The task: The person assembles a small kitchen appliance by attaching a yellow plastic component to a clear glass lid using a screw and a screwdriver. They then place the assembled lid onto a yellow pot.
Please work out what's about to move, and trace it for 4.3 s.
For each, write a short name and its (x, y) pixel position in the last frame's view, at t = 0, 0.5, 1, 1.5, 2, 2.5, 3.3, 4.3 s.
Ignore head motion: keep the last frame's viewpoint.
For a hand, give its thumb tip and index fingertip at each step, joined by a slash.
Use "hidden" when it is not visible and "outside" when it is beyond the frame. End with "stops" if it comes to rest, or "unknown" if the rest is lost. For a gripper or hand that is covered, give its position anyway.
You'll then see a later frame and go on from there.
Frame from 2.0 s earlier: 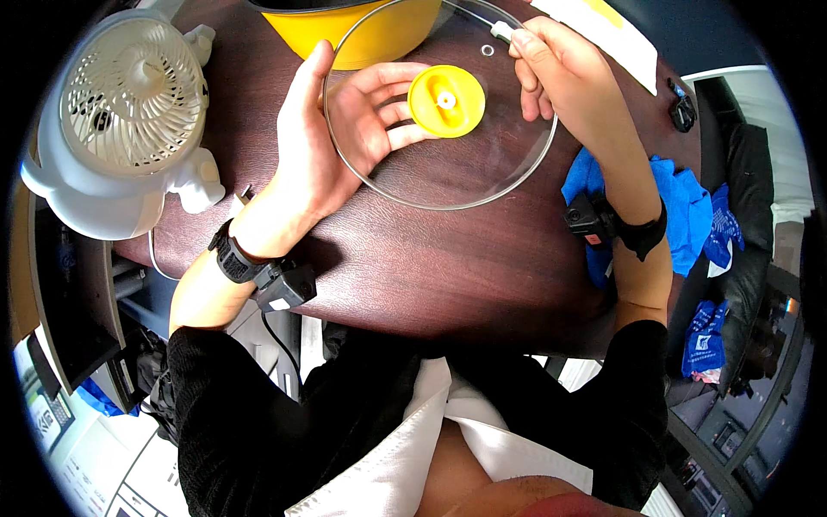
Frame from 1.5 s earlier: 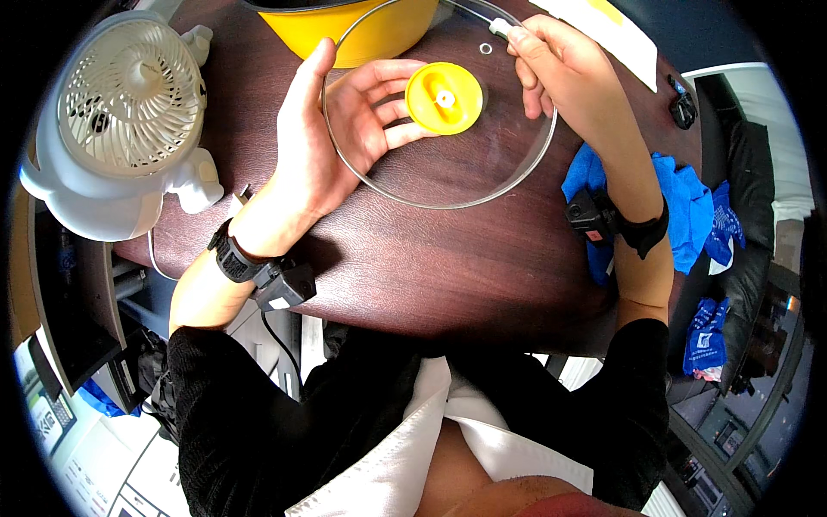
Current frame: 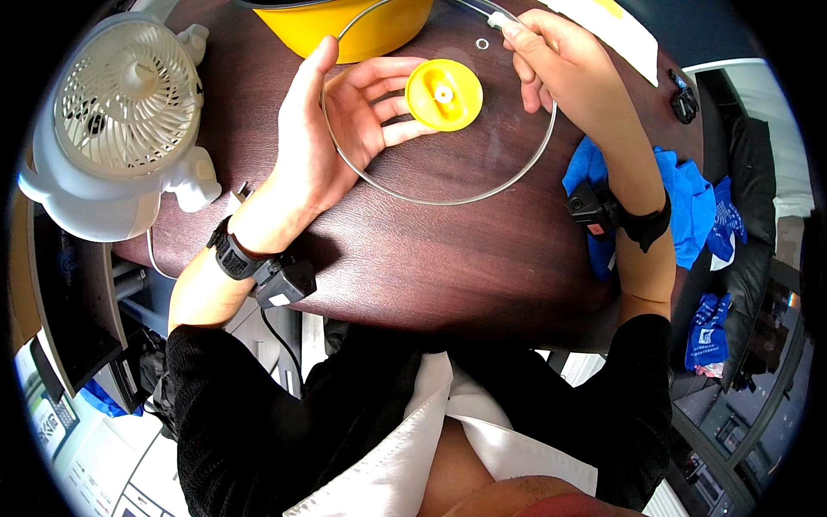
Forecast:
small metal screw: hidden hidden hidden hidden (578, 115) (532, 104) (456, 94) (450, 100)

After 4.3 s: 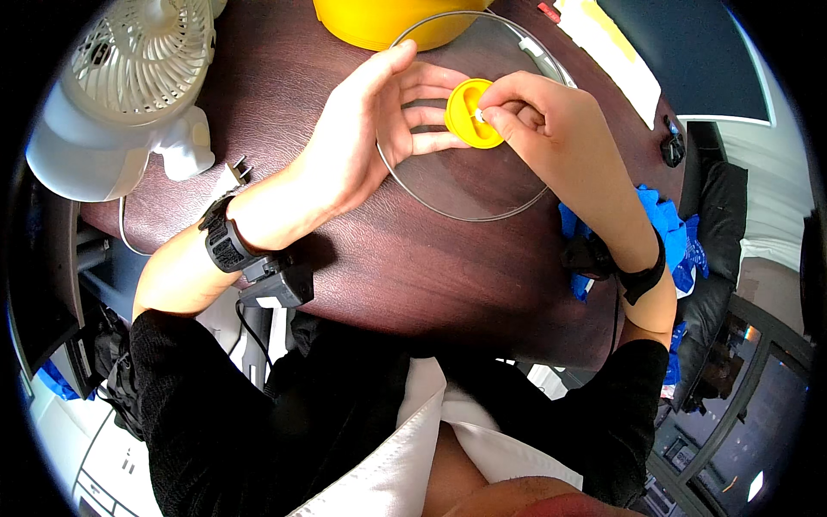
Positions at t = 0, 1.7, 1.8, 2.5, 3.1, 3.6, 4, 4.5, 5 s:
glass lid with yellow knob: (473, 115) (462, 116) (462, 117) (461, 123) (464, 124) (462, 125) (460, 129) stops
left hand: (398, 37)/(467, 78) (409, 43)/(460, 80) (408, 44)/(459, 81) (416, 50)/(456, 83) (416, 53)/(461, 83) (420, 54)/(468, 91) (419, 53)/(467, 93) (414, 50)/(465, 95) (412, 51)/(466, 97)
right hand: (494, 110)/(492, 100) (487, 117)/(501, 118) (487, 118)/(500, 119) (485, 126)/(498, 123) (480, 133)/(495, 123) (483, 133)/(495, 123) (482, 135)/(494, 124) (486, 134)/(491, 116) (492, 135)/(490, 117)

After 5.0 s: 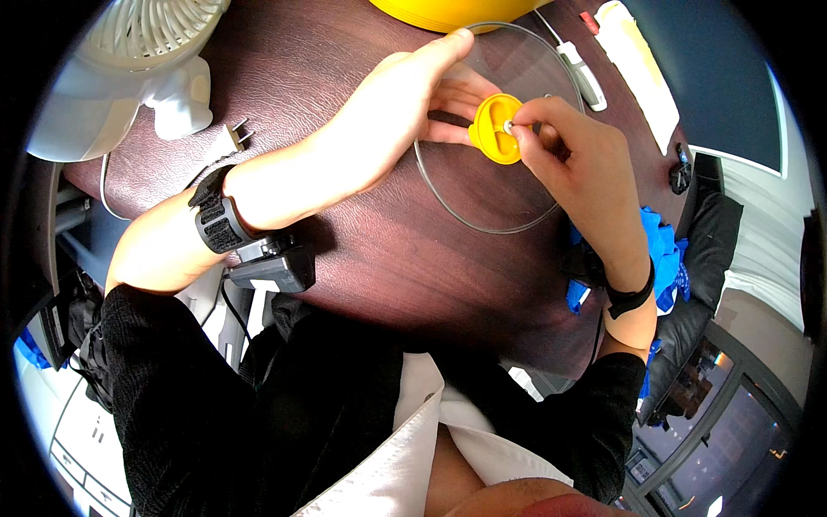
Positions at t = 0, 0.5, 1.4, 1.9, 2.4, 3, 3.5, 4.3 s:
right hand: (524, 136)/(525, 117) (524, 135)/(520, 113) (524, 138)/(521, 117) (567, 114)/(577, 104) (575, 82)/(592, 68) (515, 131)/(523, 114) (516, 134)/(533, 117) (524, 128)/(535, 116)

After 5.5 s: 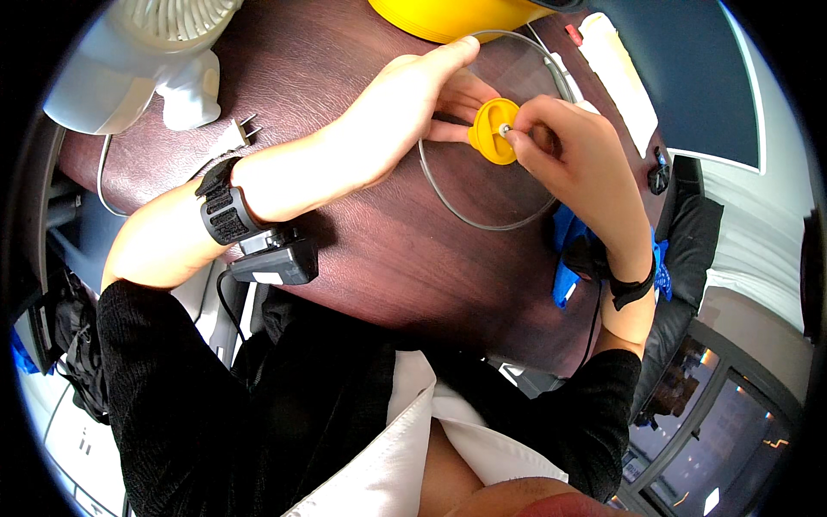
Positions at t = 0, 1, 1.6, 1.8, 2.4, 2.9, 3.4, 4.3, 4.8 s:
glass lid with yellow knob: (494, 131) (498, 119) (499, 115) (500, 114) (499, 117) (495, 117) (490, 112) (494, 116) (494, 118)
gray and white screwdriver: (556, 63) (557, 66) (624, 173) (627, 183) (628, 193) (625, 190) (586, 217) (608, 205) (606, 204)
small metal screw: (507, 129) (504, 120) (505, 114) (506, 115) (504, 118) (501, 119) (495, 114) (499, 118) (499, 120)
left hand: (469, 42)/(501, 96) (459, 36)/(486, 75) (460, 32)/(494, 72) (463, 33)/(494, 75) (464, 38)/(494, 76) (468, 41)/(494, 83) (467, 48)/(485, 82) (468, 43)/(487, 82) (473, 47)/(491, 85)
right hand: (518, 139)/(526, 131) (559, 89)/(573, 76) (642, 205)/(651, 176) (645, 213)/(653, 184) (651, 225)/(656, 196) (649, 224)/(653, 192) (600, 249)/(592, 264) (628, 239)/(625, 210) (626, 239)/(622, 209)

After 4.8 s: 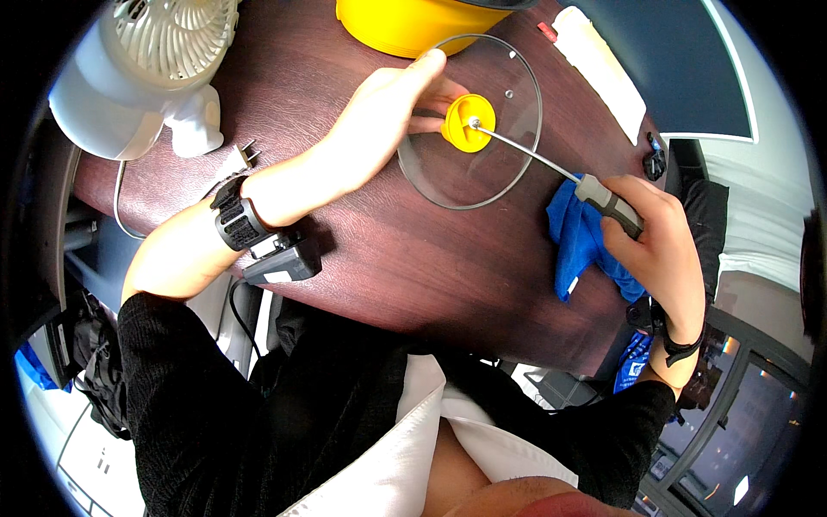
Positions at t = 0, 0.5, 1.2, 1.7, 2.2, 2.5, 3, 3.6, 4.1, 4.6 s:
gray and white screwdriver: (588, 189) (593, 189) (535, 223) (575, 198) (579, 185) (592, 187) (594, 191) (591, 199) (592, 199) (601, 198)
left hand: (437, 58)/(466, 91) (436, 59)/(467, 90) (434, 59)/(459, 89) (426, 48)/(459, 77) (428, 51)/(463, 79) (415, 50)/(454, 87) (422, 49)/(470, 95) (432, 52)/(472, 91) stops
right hand: (613, 221)/(606, 192) (618, 222)/(611, 192) (547, 249)/(523, 257) (584, 228)/(581, 204) (583, 203)/(590, 189) (593, 207)/(602, 192) (597, 209)/(606, 196) (598, 216)/(607, 199) (597, 218)/(607, 203) (604, 218)/(612, 204)

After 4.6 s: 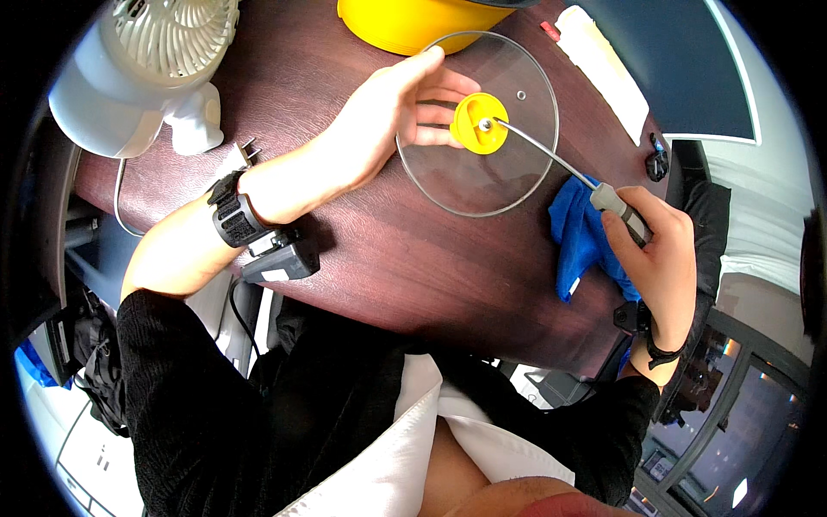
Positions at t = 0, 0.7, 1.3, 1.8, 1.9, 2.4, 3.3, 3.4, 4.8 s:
gray and white screwdriver: (603, 198) (602, 183) (614, 192) (606, 198) (608, 199) (579, 210) (592, 203) (592, 203) (598, 207)
right hand: (607, 217)/(615, 204) (611, 204)/(615, 191) (617, 211)/(622, 198) (614, 217)/(619, 198) (614, 215)/(621, 196) (580, 226)/(589, 243) (597, 226)/(602, 202) (597, 227)/(603, 202) (601, 228)/(607, 208)

